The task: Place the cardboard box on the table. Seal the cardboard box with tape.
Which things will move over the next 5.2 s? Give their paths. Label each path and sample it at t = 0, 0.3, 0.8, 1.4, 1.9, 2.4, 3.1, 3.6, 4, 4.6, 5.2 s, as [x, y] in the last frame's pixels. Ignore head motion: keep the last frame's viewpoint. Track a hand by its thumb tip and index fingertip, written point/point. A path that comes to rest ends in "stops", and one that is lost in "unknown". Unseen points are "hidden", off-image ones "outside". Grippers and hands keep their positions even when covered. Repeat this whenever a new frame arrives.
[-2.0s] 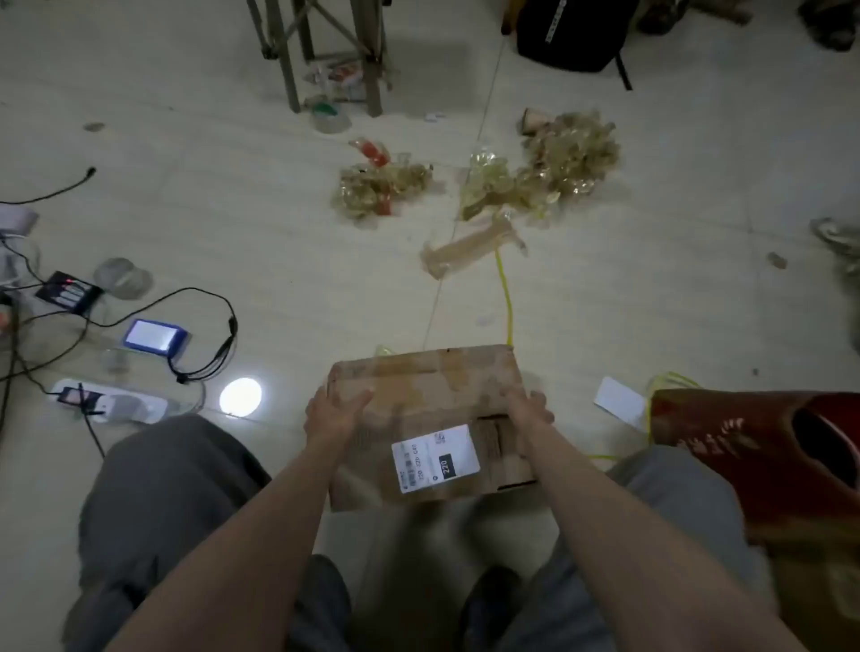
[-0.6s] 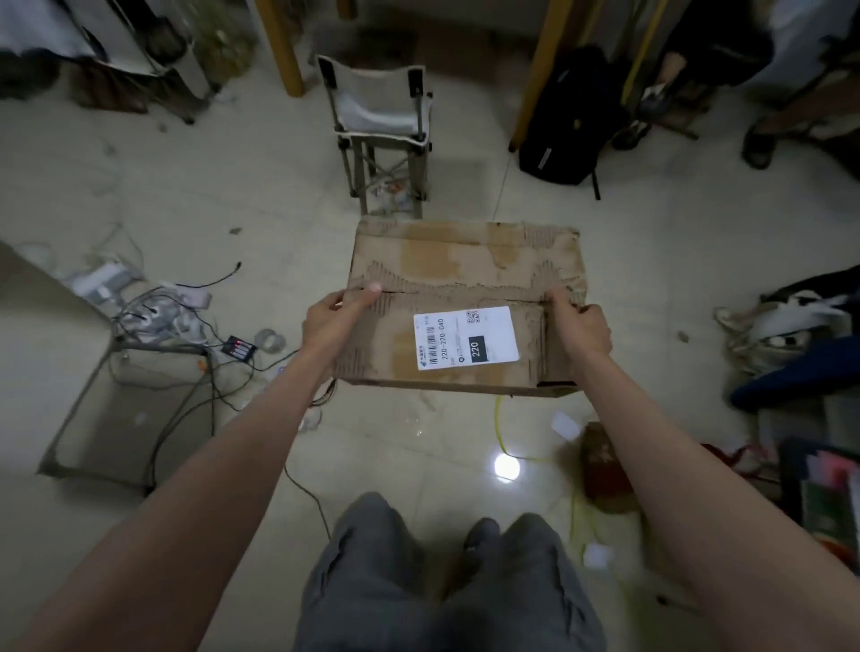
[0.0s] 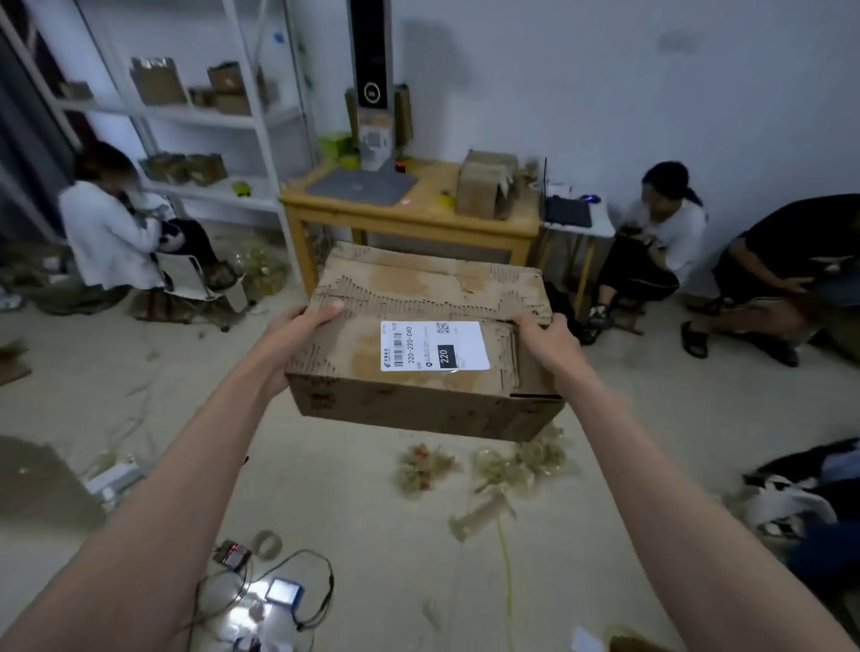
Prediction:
cardboard box with white shipping label: [423, 339] [453, 269] [430, 208] [332, 173] [316, 161] [295, 142] [335, 159] [364, 155] [383, 152] [393, 172] [387, 173]
left hand: [344, 302]/[336, 310] [380, 230]/[377, 245] [369, 176]/[365, 194] [282, 145]/[272, 161] [275, 127]/[269, 152] [264, 121]/[266, 136] [317, 138]/[320, 150] [348, 139]/[350, 150] [368, 134]/[368, 149] [378, 162]/[369, 171] [415, 168]/[412, 163]
right hand: [520, 304]/[549, 316] [537, 224]/[563, 212] [487, 165]/[502, 159] [383, 143]/[400, 139] [352, 136]/[375, 140] [325, 118]/[350, 128] [365, 147]/[381, 157] [389, 149]/[403, 152] [405, 148]/[420, 147] [420, 165]/[429, 169] [425, 180]/[424, 186]

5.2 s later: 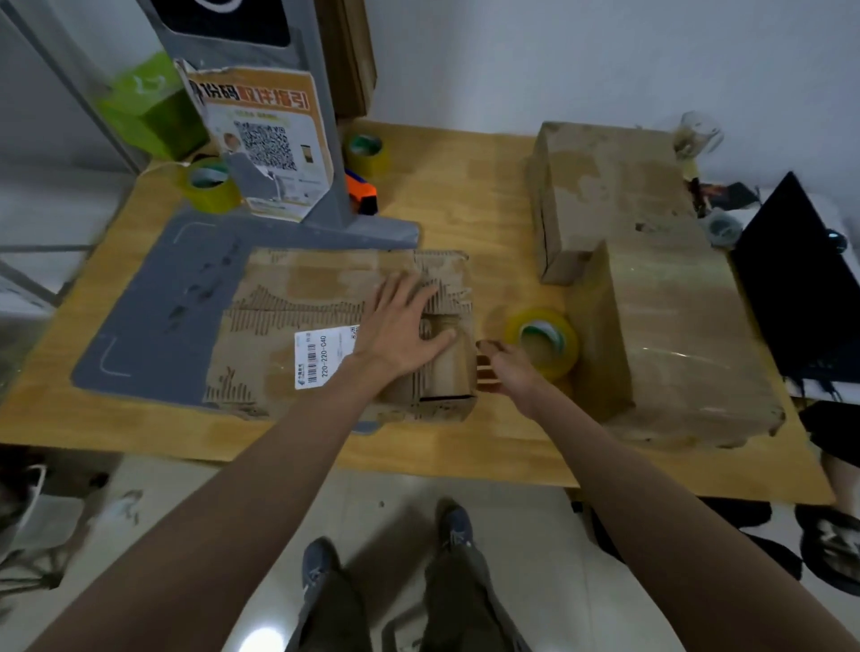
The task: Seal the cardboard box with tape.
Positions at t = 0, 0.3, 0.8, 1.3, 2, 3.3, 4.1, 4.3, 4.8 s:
cardboard box with white shipping label: [347, 333] [337, 348] [348, 426] [340, 427] [321, 436] [370, 403] [363, 412] stops
yellow roll of packing tape: [542, 343] [542, 343] [542, 343] [542, 343] [542, 343] [540, 344] [547, 376] [548, 385] [538, 397]
small pink box cutter: hidden hidden hidden [428, 393] [476, 375] [493, 409] stops
left hand: [454, 328]/[431, 279] [468, 310]/[442, 266] [495, 363]/[481, 314] [459, 366]/[455, 317] [432, 403]/[412, 342] [507, 355]/[482, 317] [557, 399]/[565, 357] [549, 374]/[563, 362] [528, 376]/[542, 369]
right hand: [482, 340]/[476, 346] [476, 283]/[464, 287] [455, 346]/[453, 353] [447, 358]/[436, 345] [464, 372]/[477, 378] [528, 366]/[531, 350] [548, 406]/[556, 394] [546, 412]/[555, 402] [535, 427]/[548, 413]

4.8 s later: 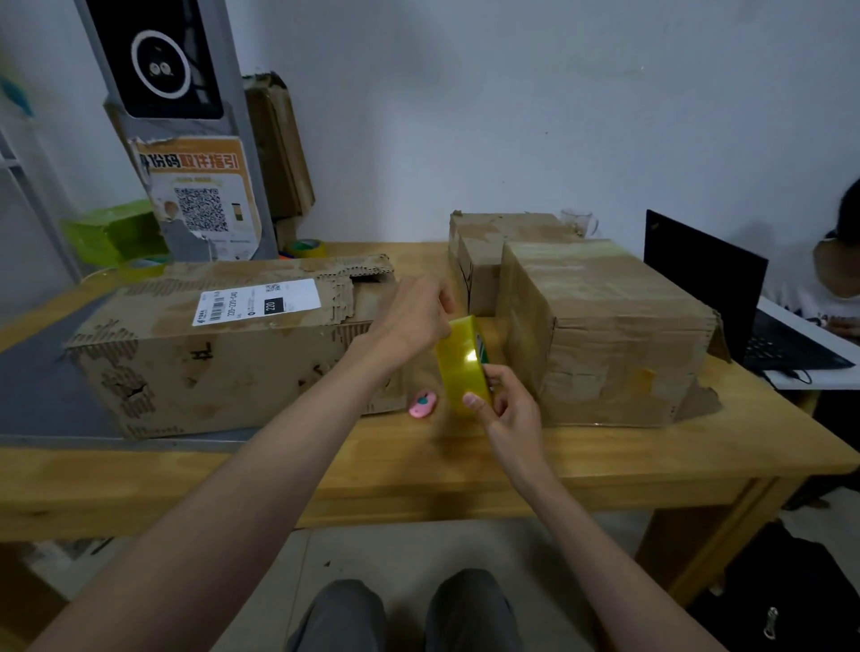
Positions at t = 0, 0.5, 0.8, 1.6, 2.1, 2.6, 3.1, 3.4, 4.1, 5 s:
yellow roll of packing tape: [464, 364] [489, 375] [483, 376] [468, 398] [470, 379] [466, 390] [468, 387] [469, 388] [462, 393] [463, 393]
small pink box cutter: [423, 403] [423, 403] [423, 403] [423, 403] [424, 403] [425, 402] [393, 432] [520, 382] [500, 384] [502, 381]
left hand: [440, 321]/[452, 310] [493, 310]/[492, 294] [473, 316]/[478, 314] [473, 363]/[462, 291] [471, 348]/[460, 282] [473, 347]/[465, 277] [474, 347]/[471, 276] [463, 328]/[469, 273] [453, 314]/[462, 275] [459, 309]/[474, 261]
right hand: [464, 391]/[474, 371] [486, 365]/[487, 365] [481, 373]/[487, 376] [486, 363]/[461, 381] [399, 418]/[403, 426] [396, 437]/[411, 402] [412, 443]/[384, 409] [500, 381]/[510, 382] [455, 372]/[483, 384] [455, 372]/[482, 384]

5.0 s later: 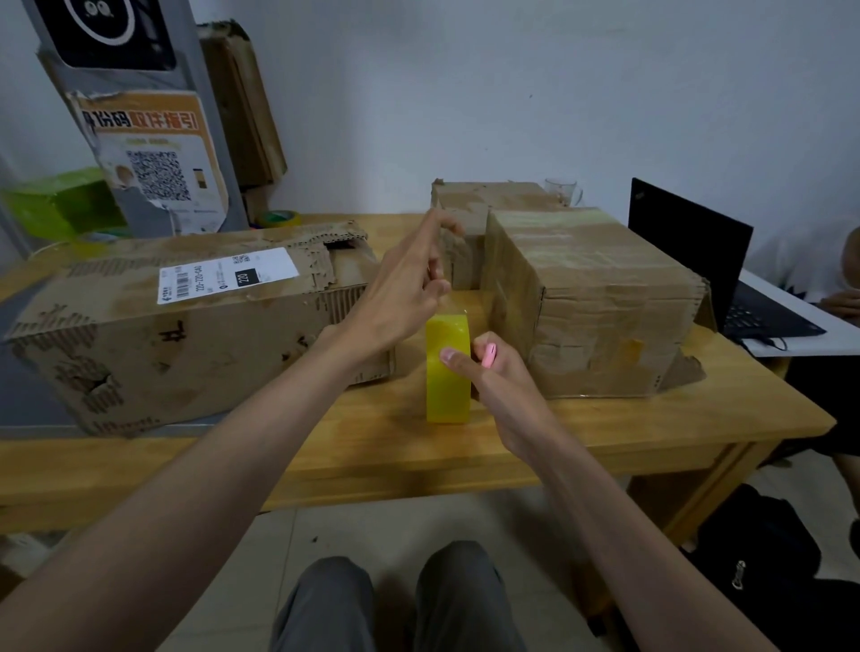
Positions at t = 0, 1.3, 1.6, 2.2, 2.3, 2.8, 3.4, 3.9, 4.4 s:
small pink box cutter: [489, 355] [498, 334] [497, 336] [475, 296] [467, 296] [459, 303] [450, 299] [451, 299] [493, 353]
left hand: [443, 280]/[459, 228] [450, 331]/[457, 233] [451, 331]/[450, 236] [449, 330]/[453, 227] [451, 329]/[453, 225] [451, 326]/[453, 228] [451, 321]/[453, 230] [453, 323]/[453, 229] [453, 330]/[451, 231]
right hand: [440, 347]/[468, 358] [456, 324]/[475, 344] [458, 325]/[478, 347] [482, 301]/[465, 284] [472, 302]/[454, 285] [447, 309]/[449, 299] [440, 306]/[439, 292] [442, 310]/[439, 297] [501, 348]/[499, 334]

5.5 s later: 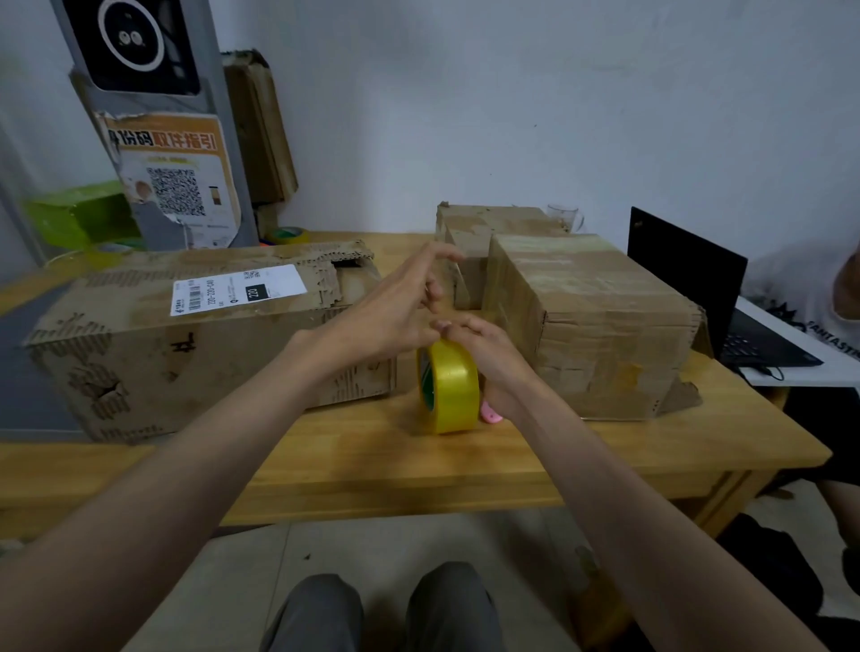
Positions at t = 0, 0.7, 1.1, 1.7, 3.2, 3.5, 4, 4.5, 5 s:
yellow roll of packing tape: [449, 384] [450, 383] [445, 385] [449, 397] [449, 396] [447, 396] [447, 389] [445, 380] [452, 346]
strip of clear tape: [450, 286] [430, 201] [400, 240] [438, 291] [459, 286] [457, 284] [455, 283] [441, 241] [363, 218]
left hand: [447, 333]/[463, 259] [425, 219]/[436, 161] [409, 267]/[405, 205] [482, 379]/[435, 249] [484, 381]/[455, 259] [479, 371]/[450, 256] [486, 376]/[452, 255] [484, 289]/[437, 200] [363, 236]/[357, 188]
right hand: [433, 324]/[430, 327] [424, 314]/[426, 329] [438, 331]/[435, 319] [454, 332]/[442, 330] [447, 336]/[446, 337] [445, 335]/[448, 322] [465, 325]/[503, 297] [451, 388]/[477, 360] [424, 338]/[445, 318]

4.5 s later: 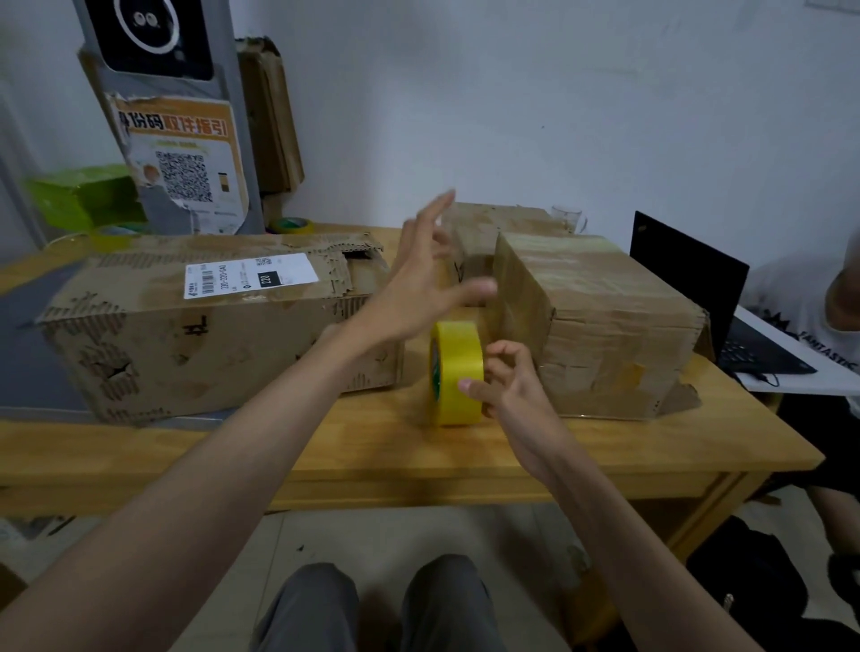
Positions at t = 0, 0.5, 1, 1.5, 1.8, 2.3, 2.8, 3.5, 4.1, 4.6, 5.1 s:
cardboard box with white shipping label: [223, 325] [223, 325] [223, 325] [223, 325] [223, 325] [246, 319] [259, 322] stops
yellow roll of packing tape: [457, 372] [461, 340] [428, 342] stops
strip of clear tape: [457, 235] [380, 209] [348, 210] [345, 216] [351, 223] [361, 244] [362, 256] [369, 262] [370, 272] [365, 272] [363, 276]
left hand: [498, 284]/[454, 195] [379, 227]/[376, 180] [360, 235]/[344, 183] [349, 260]/[354, 187] [347, 246]/[317, 155] [346, 259]/[340, 257] [353, 276]/[361, 278] [368, 247]/[357, 261] [379, 302]/[368, 265] [377, 311]/[366, 272] [376, 313]/[363, 266]
right hand: [460, 382]/[485, 355] [431, 333]/[452, 313] [402, 224]/[390, 234] [348, 204]/[355, 203] [353, 198]/[355, 193] [371, 205]/[376, 195] [362, 270]/[372, 249] [366, 286]/[377, 262] [365, 287]/[373, 261] [367, 266]/[375, 263] [365, 271]/[371, 276]

